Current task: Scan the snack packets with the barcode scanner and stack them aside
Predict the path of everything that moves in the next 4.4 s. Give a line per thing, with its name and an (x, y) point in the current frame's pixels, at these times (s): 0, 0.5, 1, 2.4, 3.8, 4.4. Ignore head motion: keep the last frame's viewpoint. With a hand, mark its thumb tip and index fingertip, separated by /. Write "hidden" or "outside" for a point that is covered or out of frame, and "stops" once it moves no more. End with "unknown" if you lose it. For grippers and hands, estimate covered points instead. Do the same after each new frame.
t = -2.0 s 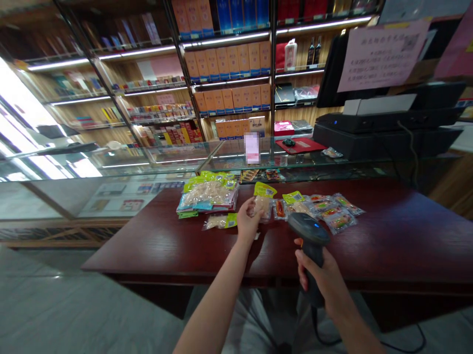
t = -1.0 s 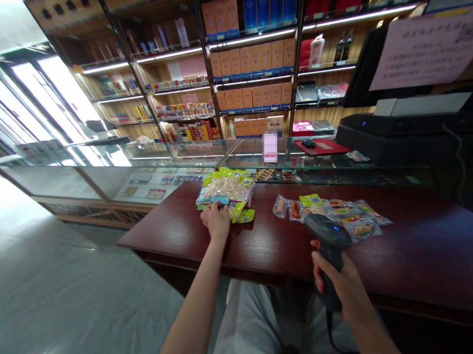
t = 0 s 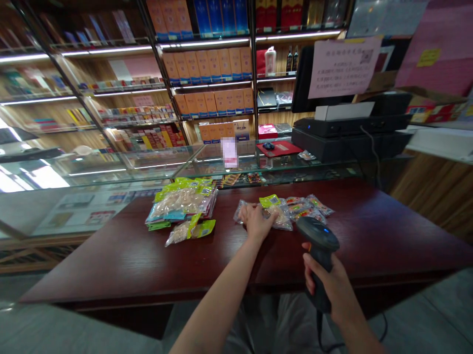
gray handheld barcode scanner: (319, 249) (306, 244) (300, 234) (298, 249) (283, 249) (287, 249)
clear snack packet with green top: (275, 209) (270, 201) (261, 198) (216, 198) (192, 230) (191, 230)
left hand: (276, 213)/(266, 211) (270, 209)/(262, 206) (262, 207)/(259, 204) (220, 211)/(207, 196) (199, 238)/(199, 229) (208, 234)/(201, 219)
right hand: (302, 252)/(304, 246) (291, 246)/(293, 241) (282, 238)/(288, 236) (278, 255)/(284, 245) (265, 256)/(271, 248) (270, 255)/(275, 247)

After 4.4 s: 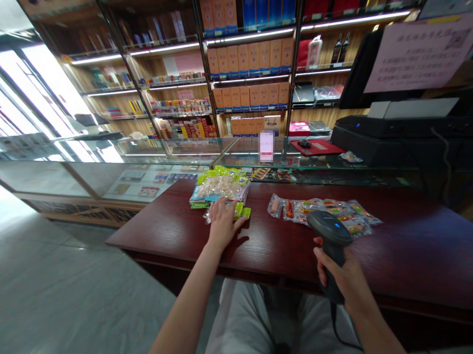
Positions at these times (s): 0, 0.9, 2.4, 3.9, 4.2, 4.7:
gray handheld barcode scanner: (331, 244) (334, 242) (325, 238) (318, 242) (316, 241) (313, 236)
left hand: (245, 217)/(239, 202) (273, 201)/(269, 201) (280, 211)/(276, 202) (281, 205)/(271, 202) (280, 203)/(273, 196) (275, 196)/(272, 195)
right hand: (313, 245)/(315, 240) (317, 244)/(317, 241) (309, 240)/(309, 238) (301, 246)/(303, 248) (300, 245)/(302, 246) (297, 241)/(299, 239)

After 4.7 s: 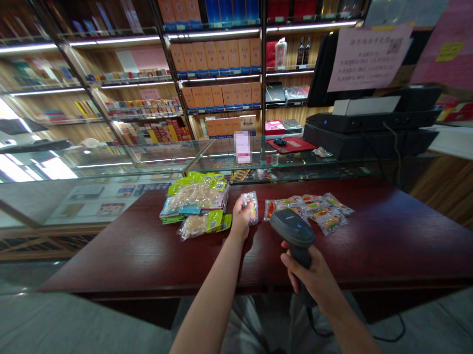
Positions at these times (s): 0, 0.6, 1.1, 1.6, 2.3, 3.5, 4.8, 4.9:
gray handheld barcode scanner: (296, 243) (291, 241) (292, 242) (292, 243) (292, 243) (287, 243) (310, 248) (311, 247)
left hand: (255, 202)/(252, 201) (256, 201)/(254, 201) (256, 201)/(253, 201) (252, 201)/(250, 200) (251, 201)/(250, 203) (244, 201)/(249, 203) (255, 209)/(244, 195) (256, 210)/(244, 194)
right hand: (281, 252)/(283, 247) (277, 248)/(279, 248) (275, 251)/(280, 251) (276, 251)/(278, 242) (276, 251)/(278, 243) (272, 251)/(276, 250) (293, 255)/(293, 246) (294, 256)/(293, 246)

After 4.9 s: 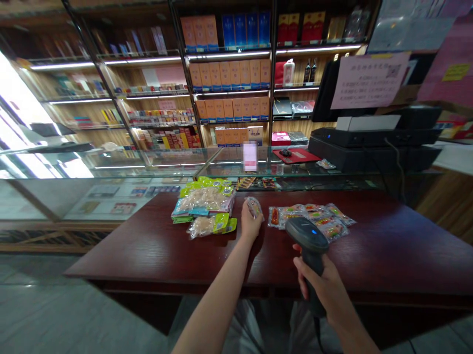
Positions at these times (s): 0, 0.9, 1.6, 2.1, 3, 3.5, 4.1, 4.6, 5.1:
gray handheld barcode scanner: (310, 249) (295, 250) (302, 248) (321, 246) (307, 242) (312, 237) (328, 240) (290, 258) (296, 260)
small clear packet with pinkish snack: (255, 208) (208, 218) stops
small clear packet with red-orange label: (274, 216) (274, 216) (274, 216) (274, 216) (274, 216) (274, 216) (273, 224) (254, 209) (255, 210)
left hand: (261, 215)/(250, 199) (202, 211)/(198, 204) (204, 213)/(198, 208) (271, 212)/(269, 209) (259, 211)/(259, 207) (292, 238)/(287, 236) (281, 222)/(275, 219) (259, 207)/(255, 207) (260, 207)/(257, 206)
right hand: (294, 255)/(294, 248) (278, 258)/(281, 250) (285, 256)/(288, 248) (304, 249)/(306, 244) (294, 246)/(294, 244) (296, 239)/(299, 236) (311, 243)/(312, 238) (278, 268)/(284, 266) (283, 269)/(288, 268)

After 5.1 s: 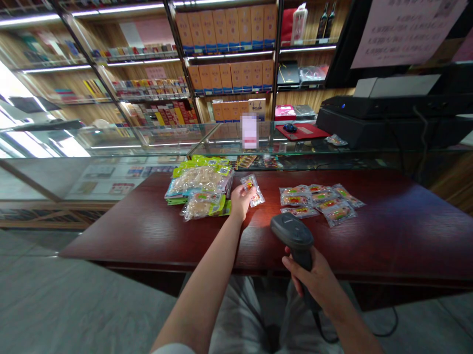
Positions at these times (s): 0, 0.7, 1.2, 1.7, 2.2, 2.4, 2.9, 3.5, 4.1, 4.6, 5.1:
gray handheld barcode scanner: (296, 246) (298, 242) (292, 240) (297, 240) (306, 241) (306, 243) (295, 241) (295, 240) (334, 237) (347, 235) (312, 238)
small clear packet with red-orange label: (253, 191) (252, 189) (251, 189) (253, 189) (258, 187) (241, 175) (202, 190) stops
small clear packet with red-orange label: (294, 200) (294, 200) (294, 200) (294, 200) (294, 200) (294, 200) (294, 200) (294, 200) (294, 200) (301, 194) (270, 198)
left hand: (258, 188)/(255, 187) (256, 186)/(252, 183) (258, 187)/(253, 186) (258, 187)/(253, 184) (262, 196)/(259, 182) (241, 186)/(235, 179) (197, 190)/(201, 183) (200, 189)/(201, 179) (288, 201)/(290, 194) (289, 198)/(291, 200) (258, 196)/(267, 192)
right hand: (282, 256)/(287, 253) (282, 254)/(292, 257) (277, 250)/(282, 249) (281, 250)/(284, 242) (288, 253)/(291, 241) (287, 254)/(290, 244) (279, 252)/(282, 244) (278, 250)/(282, 246) (316, 240)/(315, 233) (329, 237)/(327, 232) (298, 247)/(299, 240)

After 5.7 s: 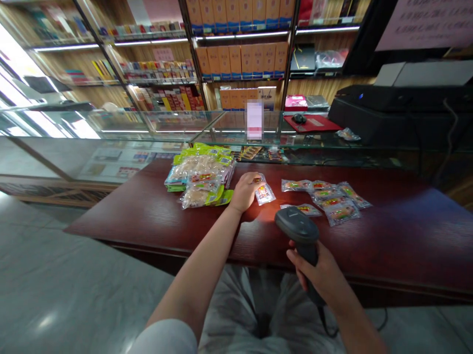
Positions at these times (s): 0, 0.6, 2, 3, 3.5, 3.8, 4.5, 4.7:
gray handheld barcode scanner: (302, 238) (309, 239) (293, 239) (344, 238) (353, 239) (332, 233) (302, 228) (300, 228)
small clear packet with red-orange label: (263, 190) (264, 190) (201, 174) stops
small clear packet with red-orange label: (305, 209) (305, 209) (305, 209) (305, 209) (299, 208) (259, 176) (246, 176) (241, 175)
left hand: (260, 186)/(266, 185) (257, 185)/(265, 183) (202, 178)/(200, 168) (272, 192)/(274, 176) (292, 211)/(291, 207) (261, 181)/(261, 185) (250, 175)/(251, 175) (254, 177)/(251, 173)
right hand: (287, 249)/(290, 247) (291, 247)/(295, 240) (274, 251)/(280, 242) (324, 241)/(324, 232) (334, 241)/(331, 234) (314, 238)/(312, 230) (285, 234)/(288, 228) (283, 234)/(286, 227)

